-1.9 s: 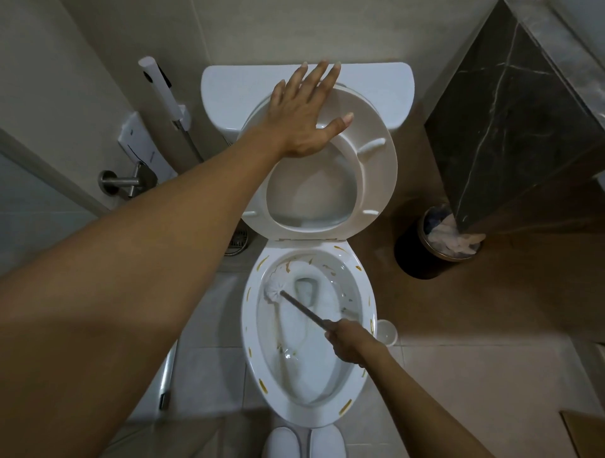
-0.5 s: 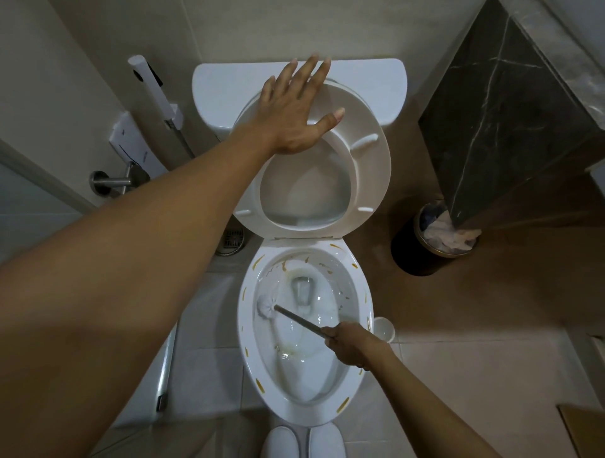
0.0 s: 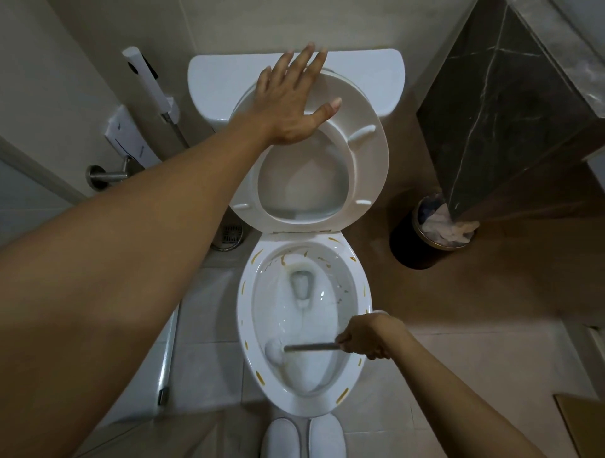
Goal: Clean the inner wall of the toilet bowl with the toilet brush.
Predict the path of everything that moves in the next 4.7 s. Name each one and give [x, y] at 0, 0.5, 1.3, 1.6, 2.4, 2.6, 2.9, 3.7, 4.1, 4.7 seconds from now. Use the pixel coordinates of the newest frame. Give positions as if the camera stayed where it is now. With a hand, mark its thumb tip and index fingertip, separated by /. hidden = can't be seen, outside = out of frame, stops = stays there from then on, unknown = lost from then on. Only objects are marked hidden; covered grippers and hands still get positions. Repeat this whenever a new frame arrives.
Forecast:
white toilet brush with metal handle: [312, 347] [322, 340] [317, 333] [296, 295] [312, 292] [324, 287] [310, 290] [314, 289] [314, 286] [316, 282]
right hand: [346, 342]/[344, 340] [355, 334]/[354, 332] [350, 329]/[346, 329] [326, 303]/[321, 300] [330, 321]/[330, 314] [342, 316]/[338, 307] [335, 319]/[330, 307] [334, 314]/[331, 310] [337, 310]/[332, 304] [344, 306]/[337, 297]

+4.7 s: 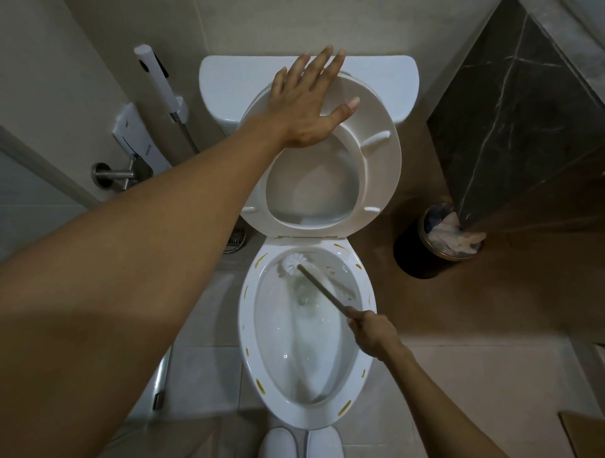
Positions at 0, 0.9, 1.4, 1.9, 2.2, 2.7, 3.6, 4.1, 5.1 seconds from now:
white toilet brush with metal handle: [322, 289] [350, 304] [351, 303] [347, 296] [312, 294] [310, 294] [306, 306] [307, 311] [308, 317]
right hand: [350, 316]/[343, 306] [376, 330]/[375, 332] [377, 326]/[372, 324] [369, 319]/[363, 313] [340, 315]/[335, 305] [335, 312]/[331, 306] [336, 322]/[330, 317] [338, 323]/[334, 319] [340, 325]/[333, 319]

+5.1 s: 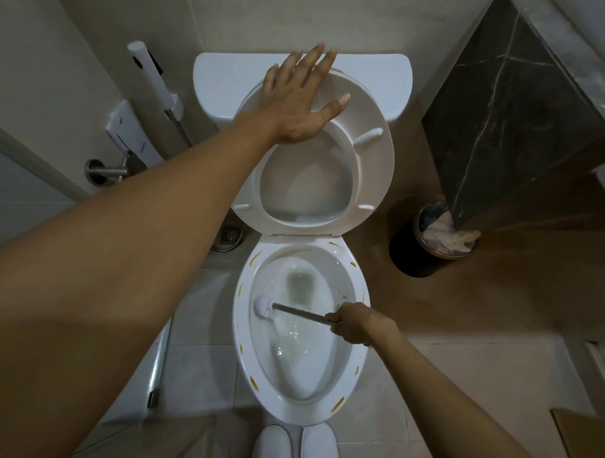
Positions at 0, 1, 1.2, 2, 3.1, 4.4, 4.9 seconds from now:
white toilet brush with metal handle: [302, 314] [304, 321] [307, 329] [322, 362] [344, 351] [320, 321] [339, 352]
right hand: [333, 322]/[326, 316] [336, 326]/[328, 323] [339, 325]/[332, 322] [361, 347]/[353, 344] [377, 334]/[379, 334] [349, 329]/[351, 327] [373, 335]/[376, 336]

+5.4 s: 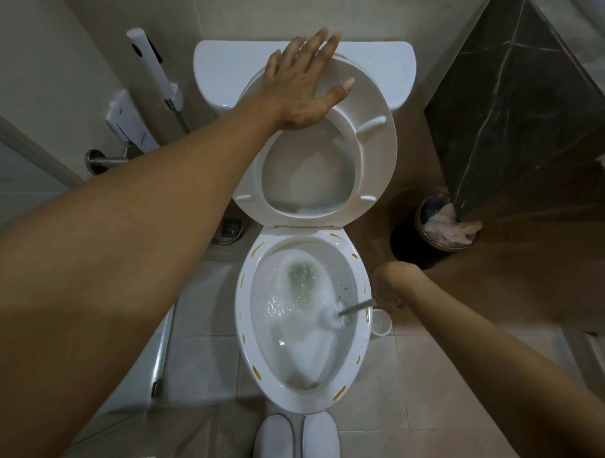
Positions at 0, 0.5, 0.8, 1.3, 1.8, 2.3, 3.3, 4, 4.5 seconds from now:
white toilet brush with metal handle: [355, 308] [353, 279] [356, 282] [354, 293] [351, 301] [347, 296] [321, 282] [331, 290] [330, 288]
right hand: [382, 298]/[383, 295] [380, 286]/[378, 280] [381, 288]/[380, 284] [383, 291]/[385, 290] [383, 290]/[384, 292] [376, 291]/[377, 291] [343, 305]/[338, 302] [346, 323]/[343, 308] [346, 322]/[345, 308]

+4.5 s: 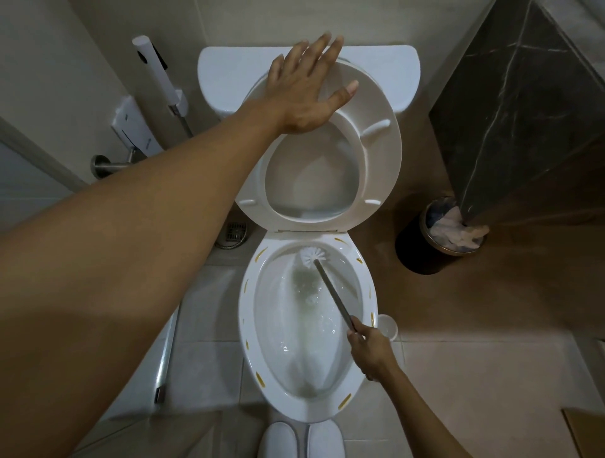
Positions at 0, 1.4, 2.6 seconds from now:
white toilet brush with metal handle: [334, 294] [312, 314] [329, 340]
right hand: [351, 328]/[349, 314] [345, 326]/[337, 321] [361, 341]/[360, 338]

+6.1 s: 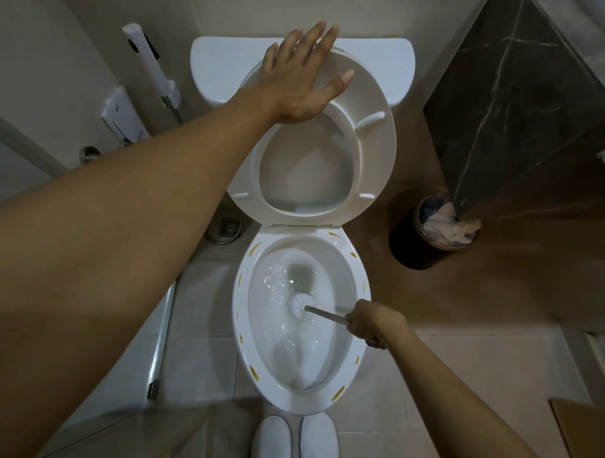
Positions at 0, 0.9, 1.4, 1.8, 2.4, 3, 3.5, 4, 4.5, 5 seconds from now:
white toilet brush with metal handle: [325, 314] [356, 294] [315, 266] [309, 270] [299, 323] [305, 283] [313, 293] [313, 298] [322, 297] [312, 299]
left hand: [345, 76]/[331, 26] [344, 73]/[330, 25] [344, 75]/[332, 27] [344, 73]/[330, 25] [344, 73]/[330, 26] [344, 75]/[330, 26] [344, 79]/[329, 26] [344, 78]/[327, 25] [306, 99]/[285, 50] [237, 164]/[214, 122]
right hand: [356, 325]/[356, 324] [386, 297]/[384, 292] [345, 275]/[339, 268] [336, 288]/[335, 279] [333, 322]/[326, 320] [332, 299]/[329, 294] [337, 316]/[334, 316] [338, 319]/[338, 322] [346, 315]/[346, 322] [336, 320]/[334, 323]

